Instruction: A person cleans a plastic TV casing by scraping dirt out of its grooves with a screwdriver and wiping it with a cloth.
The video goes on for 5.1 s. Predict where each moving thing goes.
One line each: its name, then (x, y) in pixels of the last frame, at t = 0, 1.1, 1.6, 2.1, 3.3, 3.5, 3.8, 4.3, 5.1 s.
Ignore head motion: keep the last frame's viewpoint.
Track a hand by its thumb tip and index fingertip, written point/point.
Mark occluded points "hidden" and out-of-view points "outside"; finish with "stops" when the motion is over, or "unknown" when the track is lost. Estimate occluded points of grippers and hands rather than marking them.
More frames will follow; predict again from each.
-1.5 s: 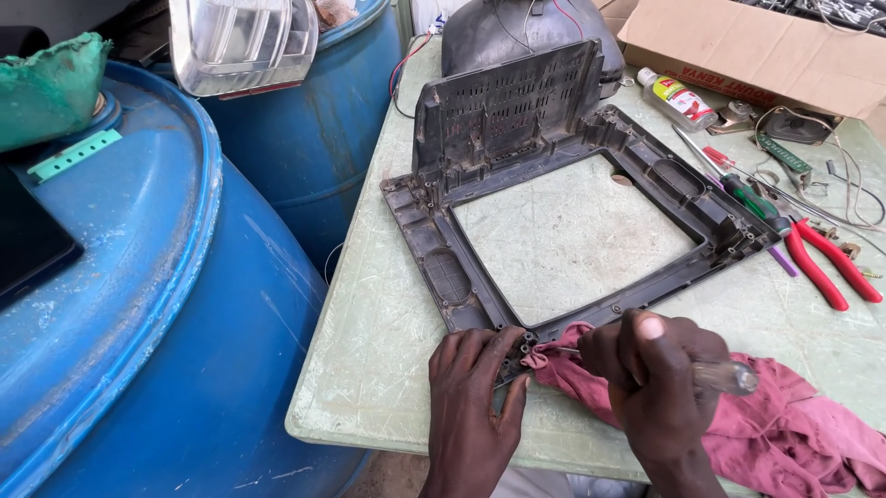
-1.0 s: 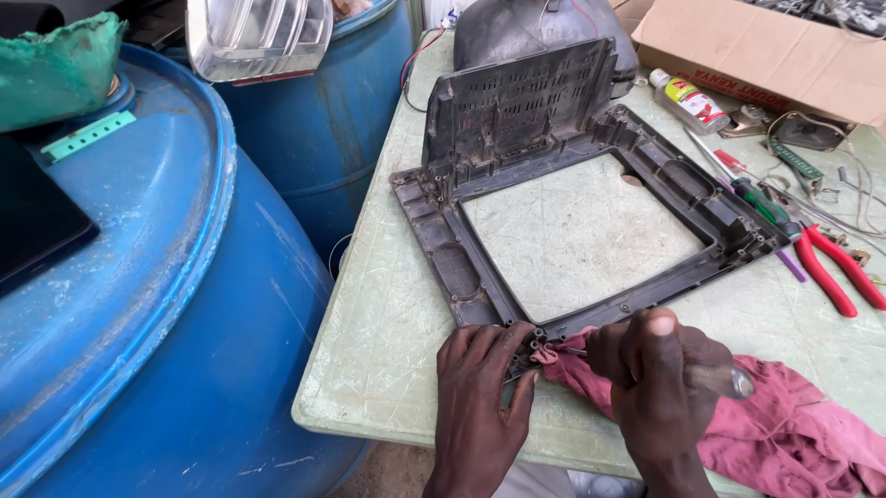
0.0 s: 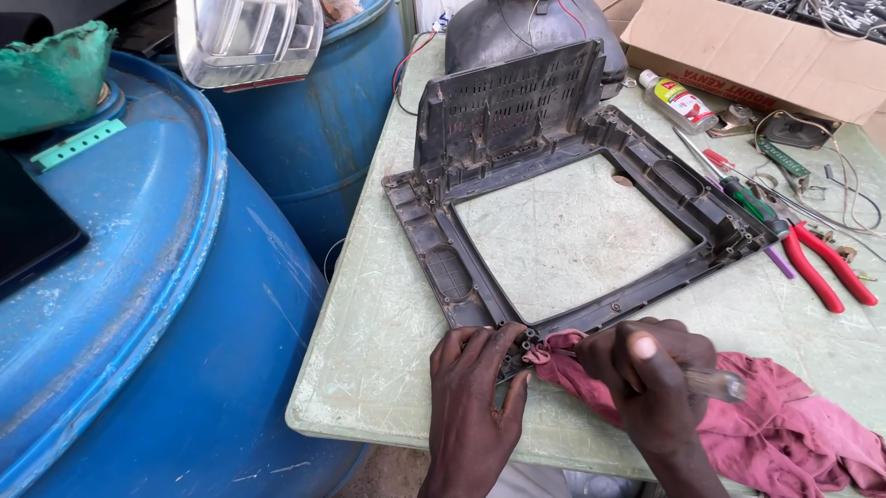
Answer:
clear-handled screwdriver: (662, 373) (648, 354) (655, 355) (660, 358) (710, 390) (660, 368) (635, 370) (640, 358) (645, 350)
pink cloth: (741, 418) (733, 413) (745, 416) (749, 418) (771, 440) (737, 419) stops
left hand: (529, 370)/(525, 326) (530, 361)/(526, 327) (537, 352)/(543, 347) (507, 329)/(511, 335) (513, 335)/(516, 342) (511, 335)/(514, 345) (518, 338)/(517, 348) (507, 338)/(514, 351) (499, 336)/(509, 349)
right hand: (633, 339)/(654, 380) (629, 320)/(643, 371) (627, 318)/(640, 372) (635, 322)/(645, 376) (692, 346)/(685, 400) (640, 330)/(647, 382) (612, 330)/(630, 383) (628, 317)/(632, 371) (623, 310)/(636, 364)

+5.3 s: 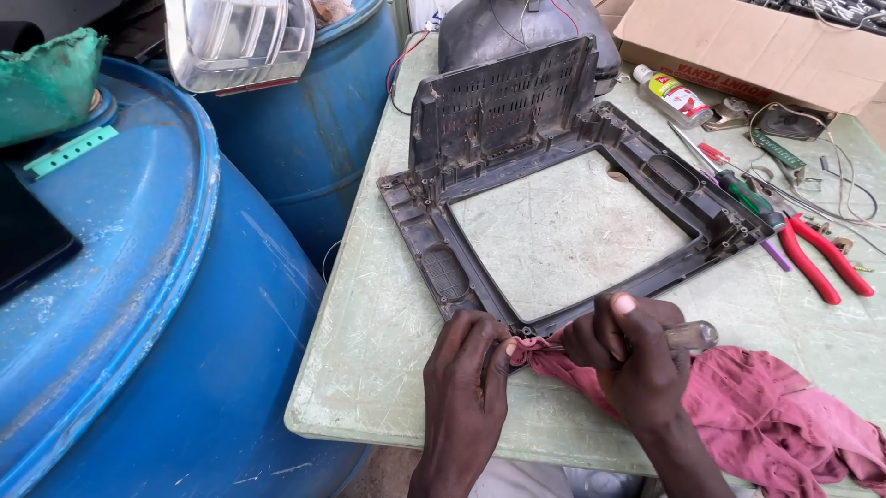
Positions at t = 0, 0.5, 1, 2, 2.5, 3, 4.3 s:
clear-handled screwdriver: (637, 340) (644, 329) (651, 361) (676, 380) (670, 381) (638, 372) (640, 333)
left hand: (506, 336)/(511, 347) (505, 336)/(513, 339) (538, 357)/(532, 325) (537, 370)/(532, 322) (524, 352)/(532, 326) (517, 341)/(531, 325) (540, 373)/(537, 361)
right hand: (618, 303)/(623, 355) (621, 294)/(633, 349) (633, 324)/(639, 374) (660, 340)/(660, 386) (649, 356)/(656, 396) (617, 341)/(630, 390) (612, 301)/(626, 351)

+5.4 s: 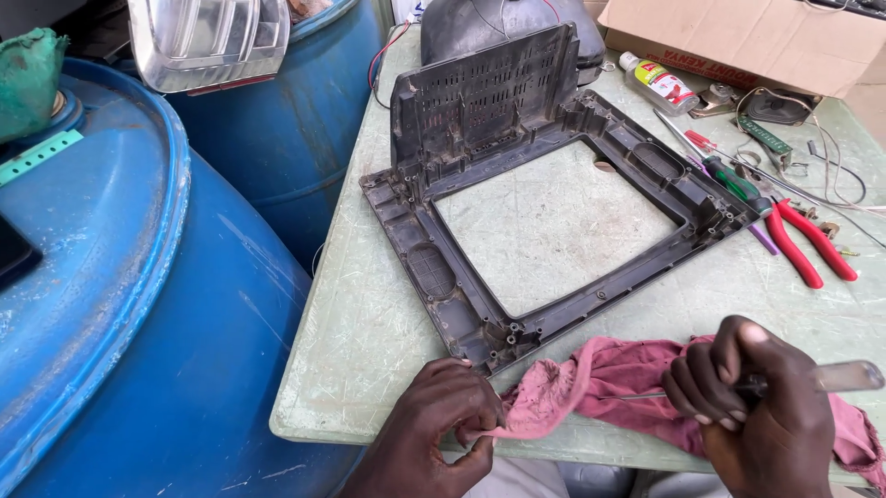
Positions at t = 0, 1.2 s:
black plastic TV casing: (519, 152) (546, 156)
clear-handled screwdriver: (768, 385) (744, 339)
left hand: (486, 433)/(478, 437) (502, 415)/(505, 429)
right hand: (744, 331)/(730, 383) (740, 286)/(705, 278)

